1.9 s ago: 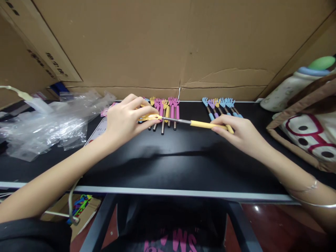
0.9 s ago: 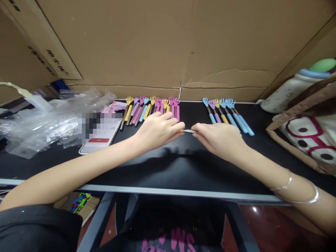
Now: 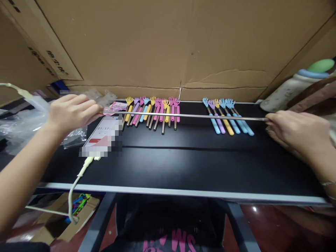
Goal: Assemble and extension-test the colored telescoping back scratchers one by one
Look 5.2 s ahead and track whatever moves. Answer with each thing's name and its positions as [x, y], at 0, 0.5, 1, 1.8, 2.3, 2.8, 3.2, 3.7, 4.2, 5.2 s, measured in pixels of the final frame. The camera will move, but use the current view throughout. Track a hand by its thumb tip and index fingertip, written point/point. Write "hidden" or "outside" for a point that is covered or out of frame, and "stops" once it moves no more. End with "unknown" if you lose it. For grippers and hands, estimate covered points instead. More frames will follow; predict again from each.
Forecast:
yellow telescoping back scratcher: [189, 115] [189, 115] [187, 126] [190, 128] [191, 115] [191, 115] [190, 116] [192, 127] [185, 135] [187, 132]
left hand: [101, 111]/[95, 116] [105, 111]/[98, 117] [149, 124]/[142, 125] [160, 127]/[153, 128] [104, 107]/[96, 110] [104, 110]/[94, 111] [118, 109]/[114, 109] [164, 125]/[155, 128] [178, 135]/[168, 136] [175, 131]/[168, 130]
right hand: [262, 124]/[265, 122] [262, 122]/[264, 122] [211, 127]/[211, 129] [205, 130]/[209, 131] [265, 121]/[267, 120] [260, 128]/[264, 121] [241, 122]/[244, 120] [204, 128]/[210, 131] [183, 136]/[188, 135] [192, 134]/[193, 133]

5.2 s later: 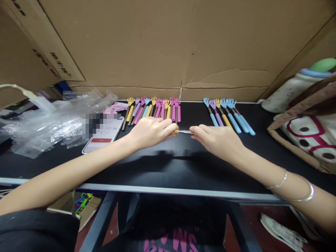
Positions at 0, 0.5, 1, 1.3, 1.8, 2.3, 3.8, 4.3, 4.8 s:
yellow telescoping back scratcher: [187, 132] [183, 129] [189, 119] [189, 119] [192, 117] [193, 116] [189, 114] [188, 111] [186, 119]
left hand: [176, 131]/[169, 129] [177, 127]/[170, 129] [132, 115]/[122, 117] [118, 114]/[109, 117] [112, 113]/[102, 117] [106, 112]/[95, 117] [85, 103]/[72, 98] [97, 105]/[90, 94] [139, 121]/[139, 99]
right hand: [192, 134]/[193, 133] [186, 129]/[191, 130] [237, 121]/[240, 122] [249, 122]/[254, 121] [263, 122]/[264, 120] [273, 120]/[274, 118] [295, 107]/[305, 117] [285, 109]/[269, 103] [237, 123]/[227, 117]

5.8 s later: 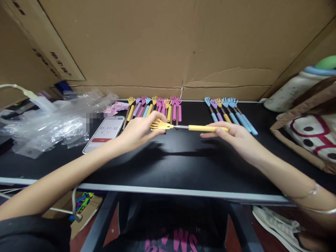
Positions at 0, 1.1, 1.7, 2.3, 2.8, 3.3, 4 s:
yellow telescoping back scratcher: [189, 127] [185, 137] [193, 118] [196, 116] [192, 120] [186, 135] [193, 117]
left hand: [162, 128]/[162, 121] [181, 138]/[172, 138] [108, 113]/[99, 120] [108, 113]/[105, 116] [138, 118]/[130, 122] [179, 133]/[170, 134] [125, 111]/[116, 116]
right hand: [215, 127]/[206, 126] [185, 137]/[191, 139] [265, 124]/[273, 125] [272, 128]/[276, 124] [237, 124]/[234, 122] [188, 134]/[192, 135] [248, 120]/[254, 121]

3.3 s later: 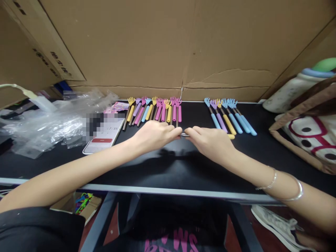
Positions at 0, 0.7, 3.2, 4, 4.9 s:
yellow telescoping back scratcher: [186, 135] [193, 117] [187, 110] [186, 107] [186, 120]
left hand: [179, 134]/[170, 134] [125, 111]/[116, 117] [87, 99]/[80, 95] [95, 104]/[87, 95] [139, 121]/[139, 114]
right hand: [187, 134]/[192, 135] [247, 120]/[253, 121] [290, 110]/[296, 113] [279, 110]/[287, 99] [238, 124]/[224, 119]

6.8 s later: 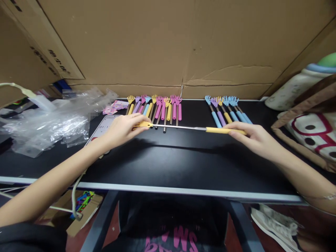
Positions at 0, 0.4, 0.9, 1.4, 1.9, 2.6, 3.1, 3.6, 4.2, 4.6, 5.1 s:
yellow telescoping back scratcher: [190, 128] [188, 132] [190, 128] [184, 130] [188, 117] [194, 112] [194, 112] [192, 114] [194, 126] [187, 130] [187, 129]
left hand: [150, 127]/[149, 124] [162, 129]/[160, 127] [170, 129]/[166, 126] [179, 128]/[171, 128] [143, 117]/[135, 117] [106, 107]/[99, 110] [106, 108]/[102, 114] [128, 109]/[122, 113] [168, 124]/[160, 126] [183, 130]/[174, 131] [178, 127]/[173, 127]
right hand: [224, 132]/[220, 133] [210, 133]/[207, 141] [201, 131]/[200, 132] [186, 131]/[187, 130] [219, 122]/[223, 120] [278, 117]/[275, 114] [268, 120]/[269, 118] [244, 119]/[242, 118] [205, 127]/[206, 128] [187, 130]/[190, 131] [188, 129]/[191, 128]

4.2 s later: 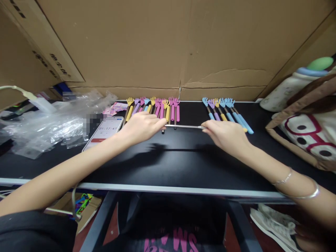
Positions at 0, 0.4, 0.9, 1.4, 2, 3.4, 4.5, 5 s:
yellow telescoping back scratcher: [191, 127] [184, 131] [185, 130] [184, 131] [187, 121] [187, 116] [190, 122] [185, 111]
left hand: [166, 125]/[158, 127] [180, 130]/[172, 132] [176, 128]/[171, 128] [176, 130]/[170, 130] [144, 119]/[137, 120] [98, 112]/[93, 115] [98, 115]/[97, 113] [89, 102]/[84, 103]
right hand: [202, 128]/[203, 129] [184, 131]/[188, 132] [186, 129]/[189, 129] [184, 133]/[188, 132] [215, 123]/[222, 126] [266, 123]/[264, 121] [263, 131]/[264, 127] [290, 108]/[294, 108]

